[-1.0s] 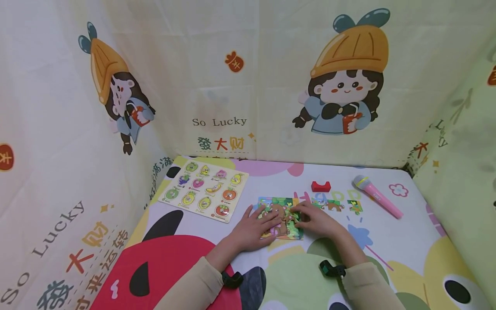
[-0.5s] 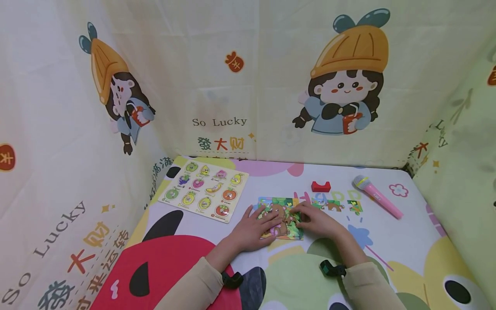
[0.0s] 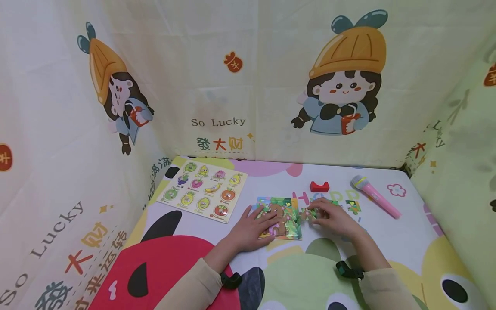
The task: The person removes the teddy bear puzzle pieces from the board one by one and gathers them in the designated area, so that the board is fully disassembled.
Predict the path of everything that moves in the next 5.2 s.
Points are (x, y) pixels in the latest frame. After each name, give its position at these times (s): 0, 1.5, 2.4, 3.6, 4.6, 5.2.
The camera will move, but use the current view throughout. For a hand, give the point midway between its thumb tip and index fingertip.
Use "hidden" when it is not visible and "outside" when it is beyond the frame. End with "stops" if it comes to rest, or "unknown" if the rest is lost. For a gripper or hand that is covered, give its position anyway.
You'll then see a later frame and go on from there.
green and brown jigsaw piece: (308, 214) (357, 225) stops
right hand: (311, 217) (363, 227) (350, 218) (278, 218) stops

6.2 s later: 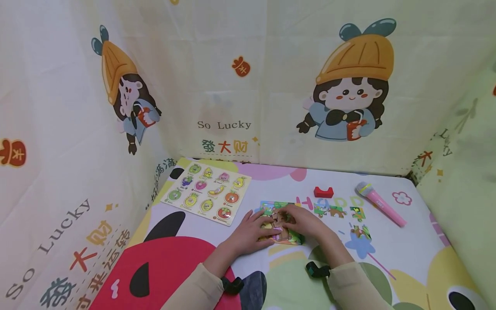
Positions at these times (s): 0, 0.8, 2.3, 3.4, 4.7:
brown bear-body jigsaw piece: (280, 219) (285, 219) (340, 225) stops
right hand: (280, 221) (291, 219) (345, 233) (333, 224) (271, 223)

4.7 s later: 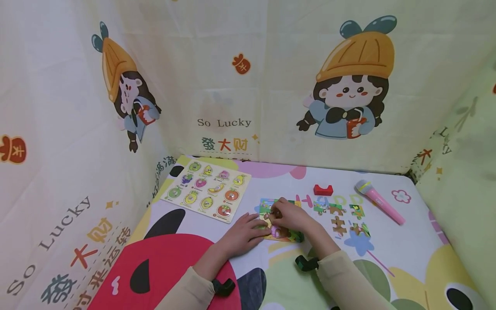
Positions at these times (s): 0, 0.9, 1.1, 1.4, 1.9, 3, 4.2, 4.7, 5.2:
jigsaw piece with bear paw: (265, 218) (265, 218) (265, 218) (265, 217) (268, 216) (301, 210) (321, 221) (320, 221) hidden
right hand: (271, 220) (270, 219) (270, 218) (270, 217) (272, 214) (308, 212) (326, 222) (324, 222) (301, 229)

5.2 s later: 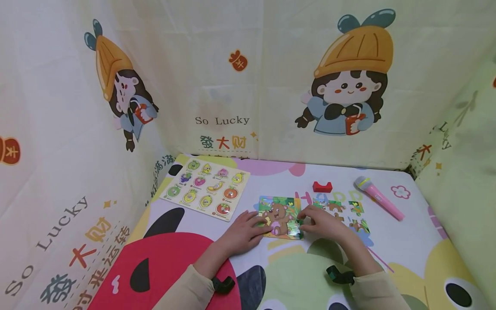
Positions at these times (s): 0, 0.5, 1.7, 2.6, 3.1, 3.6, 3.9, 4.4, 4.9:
green leafy corner jigsaw piece: (294, 228) (293, 229) (294, 227) (294, 228) (295, 226) (318, 225) (336, 229) (363, 239) (369, 243)
right hand: (300, 227) (292, 231) (292, 228) (294, 226) (297, 223) (320, 221) (340, 225) (367, 234) (371, 239)

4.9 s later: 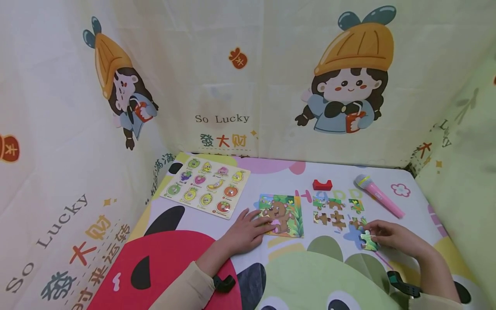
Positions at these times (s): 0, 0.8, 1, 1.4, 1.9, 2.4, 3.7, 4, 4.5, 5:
right hand: (371, 237) (361, 230) (349, 225) (322, 219) (299, 219) (281, 224) (281, 227) (281, 227) (283, 224) (296, 223)

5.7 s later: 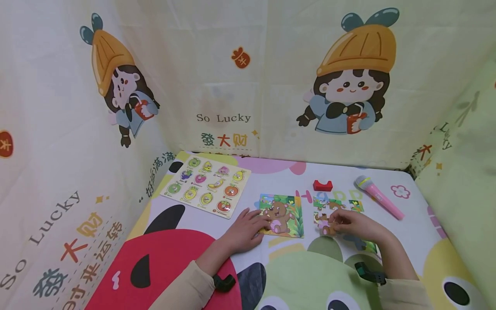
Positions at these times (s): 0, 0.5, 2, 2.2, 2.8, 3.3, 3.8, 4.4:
pink and brown jigsaw piece: (325, 227) (341, 238) stops
right hand: (333, 228) (347, 237) (327, 227) (312, 224) (276, 225) (271, 227) (271, 225) (271, 222)

